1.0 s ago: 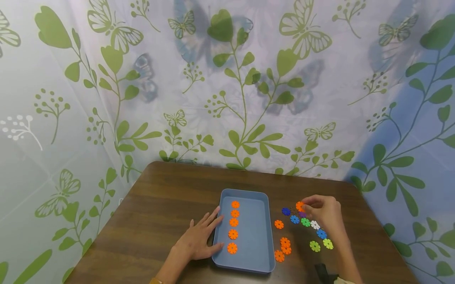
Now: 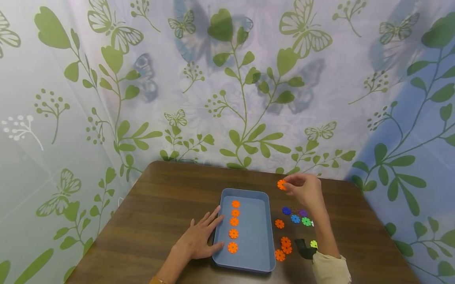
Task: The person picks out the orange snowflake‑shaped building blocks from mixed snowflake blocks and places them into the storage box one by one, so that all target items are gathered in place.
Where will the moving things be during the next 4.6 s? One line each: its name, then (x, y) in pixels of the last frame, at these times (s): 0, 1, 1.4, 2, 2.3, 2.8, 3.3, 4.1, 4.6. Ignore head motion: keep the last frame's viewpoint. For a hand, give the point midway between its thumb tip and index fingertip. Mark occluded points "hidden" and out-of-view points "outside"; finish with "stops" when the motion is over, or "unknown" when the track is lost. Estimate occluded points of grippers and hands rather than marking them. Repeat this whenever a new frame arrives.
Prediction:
orange snowflake block: (282, 185) (251, 196) (250, 202) stops
right hand: (289, 184) (257, 195) (255, 201) (256, 202) (256, 202) (254, 202) (252, 189) (270, 185) (288, 196)

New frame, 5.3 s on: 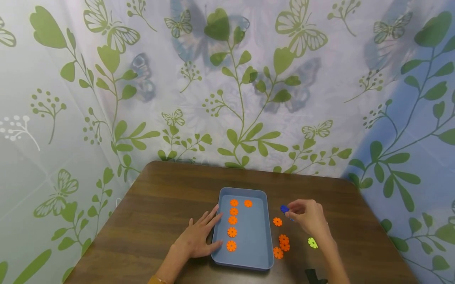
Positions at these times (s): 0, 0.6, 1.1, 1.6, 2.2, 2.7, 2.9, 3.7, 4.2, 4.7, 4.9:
orange snowflake block: (277, 222) (277, 222) (277, 221) (279, 221) (281, 220) (282, 218) (283, 215) (282, 200) (276, 193) (264, 192) (259, 194)
right hand: (291, 213) (288, 220) (283, 222) (285, 223) (288, 219) (288, 217) (288, 214) (287, 198) (281, 191) (268, 189) (263, 191)

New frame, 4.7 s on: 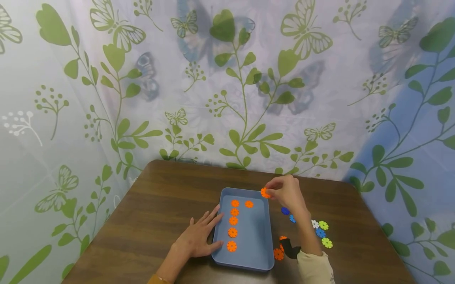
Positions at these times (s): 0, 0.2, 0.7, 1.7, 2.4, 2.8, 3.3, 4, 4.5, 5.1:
orange snowflake block: (266, 192) (261, 194) (253, 203) (249, 212) stops
right hand: (270, 191) (265, 192) (256, 201) (253, 211) (253, 213) (253, 213) (252, 201) (273, 215) (287, 232) (290, 238)

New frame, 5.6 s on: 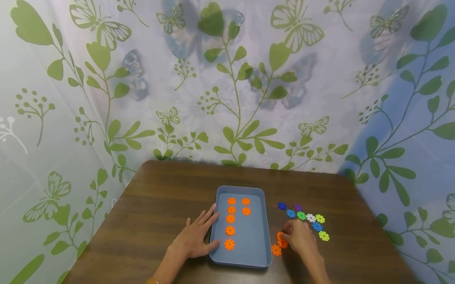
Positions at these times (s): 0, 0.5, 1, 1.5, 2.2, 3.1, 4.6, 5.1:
orange snowflake block: (281, 236) (280, 235) (282, 235) (284, 232) (285, 220) (272, 200) (251, 204) (247, 209)
right hand: (286, 236) (286, 238) (287, 235) (289, 231) (289, 219) (275, 197) (253, 200) (252, 207)

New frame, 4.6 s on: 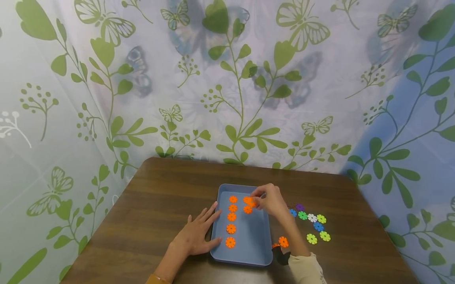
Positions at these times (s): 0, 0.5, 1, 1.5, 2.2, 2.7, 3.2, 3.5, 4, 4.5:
orange snowflake block: (253, 203) (249, 208) (247, 212) (248, 216) stops
right hand: (255, 199) (253, 206) (252, 210) (252, 214) (252, 217) (253, 218) (252, 214) (251, 209) (248, 199) (255, 190)

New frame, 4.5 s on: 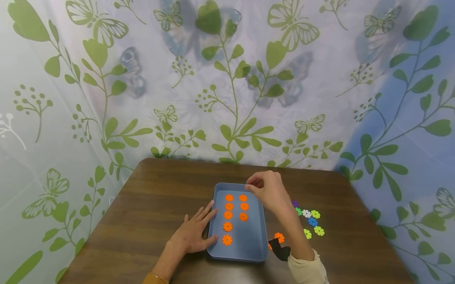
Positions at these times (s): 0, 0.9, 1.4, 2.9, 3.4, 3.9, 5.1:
right hand: (249, 187) (276, 190) (282, 202) (281, 231) (282, 234) (282, 237) (285, 239)

